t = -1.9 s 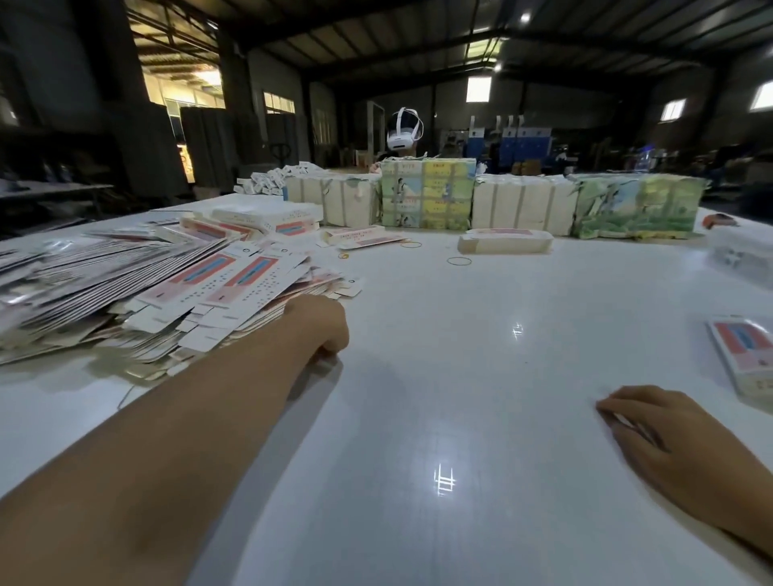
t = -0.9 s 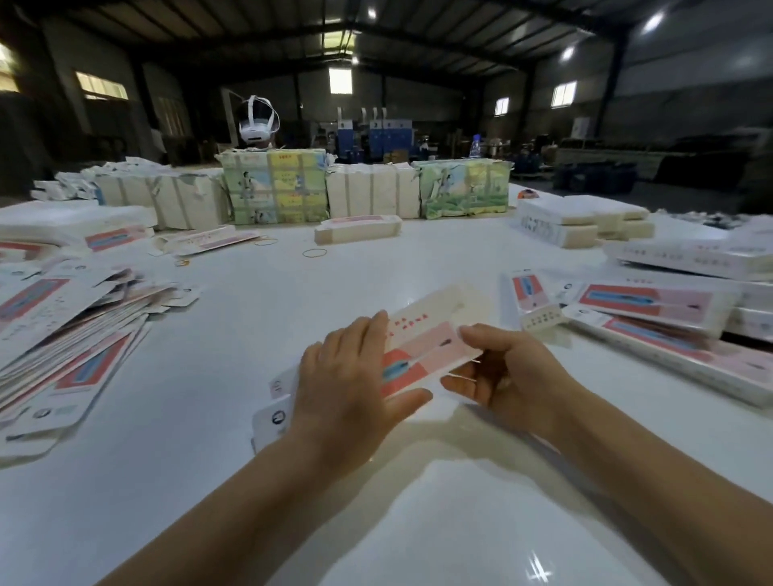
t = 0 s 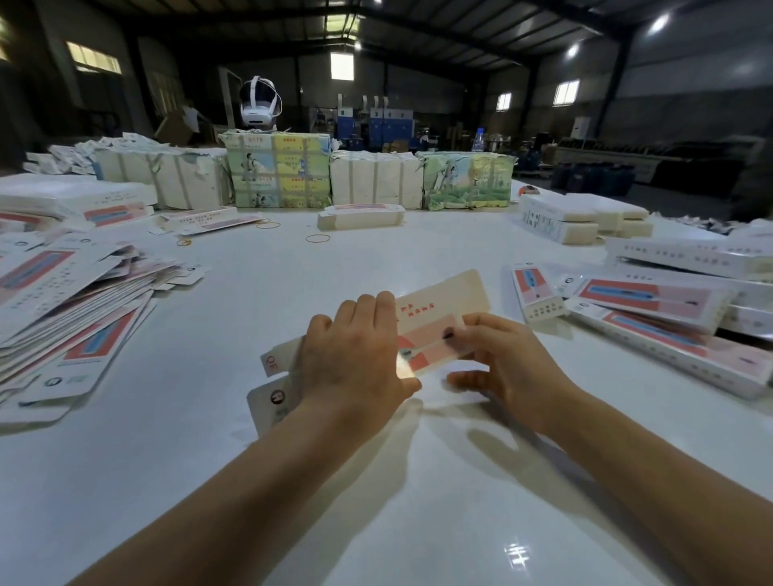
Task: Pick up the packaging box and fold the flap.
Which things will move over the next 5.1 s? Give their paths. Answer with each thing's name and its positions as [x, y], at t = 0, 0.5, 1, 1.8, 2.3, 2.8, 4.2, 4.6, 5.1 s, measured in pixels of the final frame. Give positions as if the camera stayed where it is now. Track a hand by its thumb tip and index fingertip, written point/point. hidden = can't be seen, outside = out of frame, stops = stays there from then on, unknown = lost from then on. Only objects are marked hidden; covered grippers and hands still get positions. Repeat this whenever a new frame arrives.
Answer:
pink and white packaging box: [372, 360] [376, 362] [353, 355] [369, 377] [391, 365] [359, 368] [355, 363] [352, 365] [604, 184]
left hand: [425, 372]/[385, 292] [396, 385]/[388, 332] [412, 351]/[376, 312] [441, 373]/[404, 327] [448, 373]/[407, 336] [429, 360]/[396, 302] [416, 352]/[386, 315] [402, 398]/[380, 347] [385, 384]/[374, 362]
right hand: [446, 334]/[439, 335] [453, 341]/[430, 336] [455, 324]/[454, 299] [458, 336]/[438, 334] [452, 325]/[447, 323] [453, 323]/[435, 310] [445, 337]/[419, 316] [410, 385]/[416, 283] [625, 202]/[636, 186]

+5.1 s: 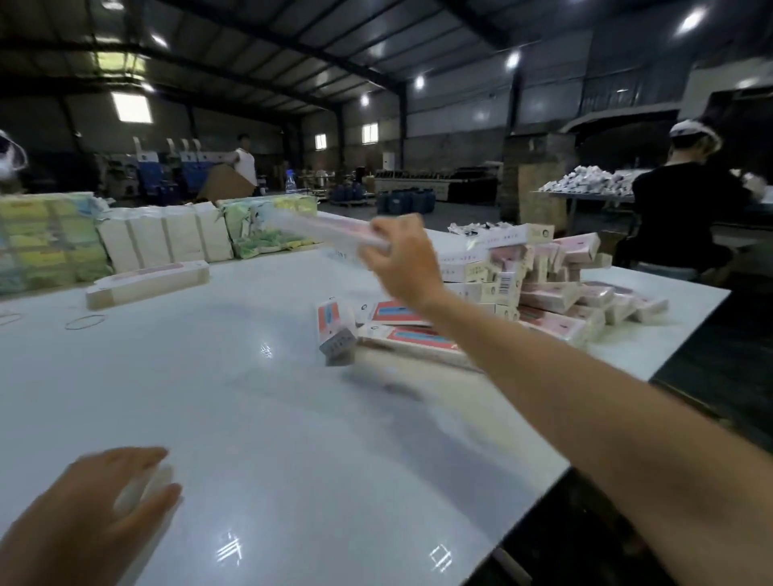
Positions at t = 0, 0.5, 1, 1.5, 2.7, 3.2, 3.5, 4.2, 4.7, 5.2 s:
pink and white packaging box: [332, 231] [437, 255] stops
pink and white packaging box: hidden hidden hidden hidden outside outside [123, 426] [86, 478] [66, 493] [66, 505]
left hand: [162, 491]/[156, 465] [174, 484]/[176, 463] [174, 470]/[180, 455] outside outside outside [85, 445]/[121, 401] [177, 452]/[109, 369] [195, 461]/[124, 383] [172, 456]/[138, 413]
right hand: [361, 241]/[369, 225] [437, 221]/[436, 198] [233, 435]/[243, 443] [241, 447]/[229, 436] [224, 432]/[213, 431] [229, 432]/[220, 425] [264, 351]/[236, 365] [251, 373]/[241, 356] [213, 427]/[219, 425] [186, 447]/[175, 421]

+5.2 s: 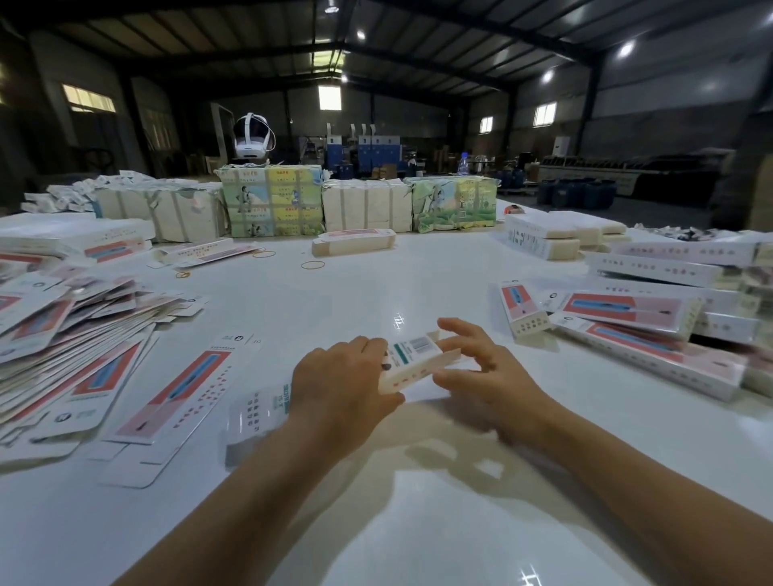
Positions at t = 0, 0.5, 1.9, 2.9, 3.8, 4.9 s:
left hand: [406, 377]/[385, 337] [418, 379]/[377, 316] [416, 402]/[382, 341] [404, 397]/[378, 336] [415, 401]/[386, 339] [416, 402]/[388, 359]
right hand: [429, 372]/[419, 350] [434, 352]/[419, 337] [447, 359]/[428, 341] [445, 339]/[429, 340] [445, 365]/[414, 354] [409, 400]/[402, 333]

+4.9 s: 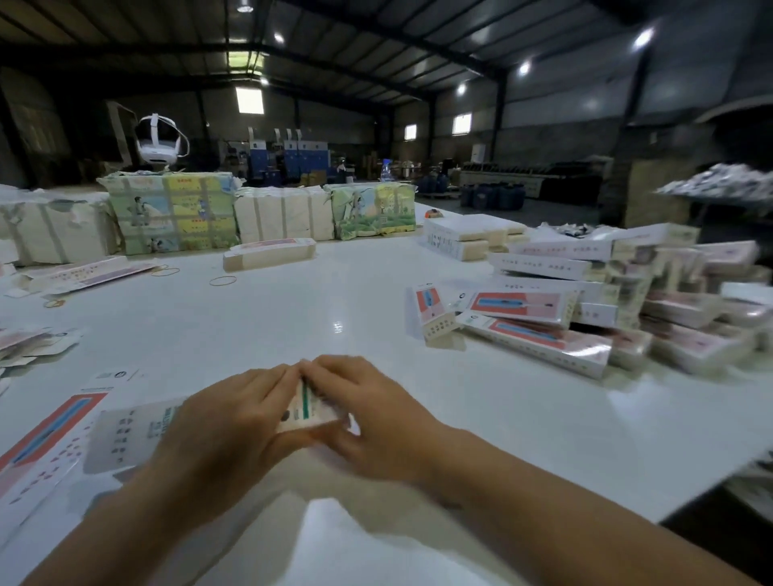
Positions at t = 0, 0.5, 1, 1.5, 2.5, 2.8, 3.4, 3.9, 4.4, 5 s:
pink and white packaging box: [223, 420] [494, 167] hidden hidden hidden hidden hidden hidden hidden hidden
pink and white packaging box: [42, 445] [42, 445] [42, 445] [42, 445] [223, 352] [274, 407] [225, 418] [229, 418] [229, 408] [261, 402]
right hand: [314, 421]/[303, 351] [536, 196]/[535, 179] [615, 179]/[617, 163] [343, 388]/[338, 390] [358, 324]/[343, 344] [360, 376]/[340, 347] [339, 372]/[331, 350] [344, 378]/[343, 362] [358, 379]/[350, 378] [359, 383]/[369, 352]

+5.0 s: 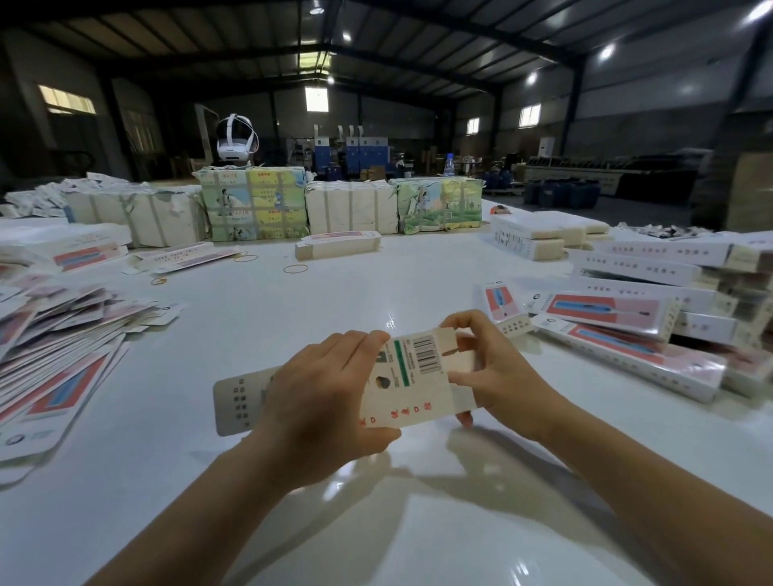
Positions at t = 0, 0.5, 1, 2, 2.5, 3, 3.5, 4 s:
pink and white packaging box: [344, 387] [307, 389] [309, 386] [334, 393] [326, 391] [328, 386] [325, 388] [319, 400]
left hand: [387, 438]/[376, 349] [355, 422]/[342, 362] [370, 414]/[337, 348] [388, 424]/[363, 355] [383, 407]/[365, 347] [378, 397]/[367, 343] [381, 404]/[364, 340] [390, 418]/[359, 348]
right hand: [434, 378]/[446, 348] [470, 325]/[472, 324] [429, 349]/[422, 324] [419, 346]/[437, 302] [417, 355]/[413, 315] [435, 327]/[410, 334] [436, 342]/[402, 339] [425, 349]/[402, 321]

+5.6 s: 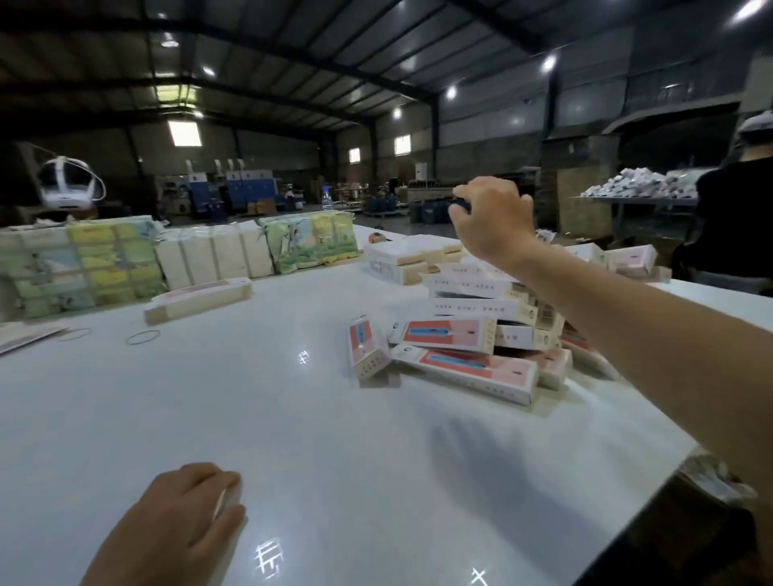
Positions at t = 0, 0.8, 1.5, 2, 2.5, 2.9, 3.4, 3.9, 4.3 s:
pink and white packaging box: hidden outside outside [253, 438] [149, 502] [132, 515] [136, 507] [140, 523] [100, 515]
left hand: [248, 501]/[244, 488] outside outside [185, 525]/[213, 489] [243, 494]/[180, 410] [225, 528]/[158, 462] [234, 520]/[168, 451] [231, 543]/[187, 458] [202, 488]/[157, 443]
right hand: [456, 200]/[455, 189] [289, 462]/[274, 452] [288, 462]/[273, 448] [343, 379]/[333, 390] [278, 424]/[269, 410] [271, 436]/[259, 414] [258, 448]/[253, 440] [259, 490]/[229, 485] [281, 417]/[272, 387]

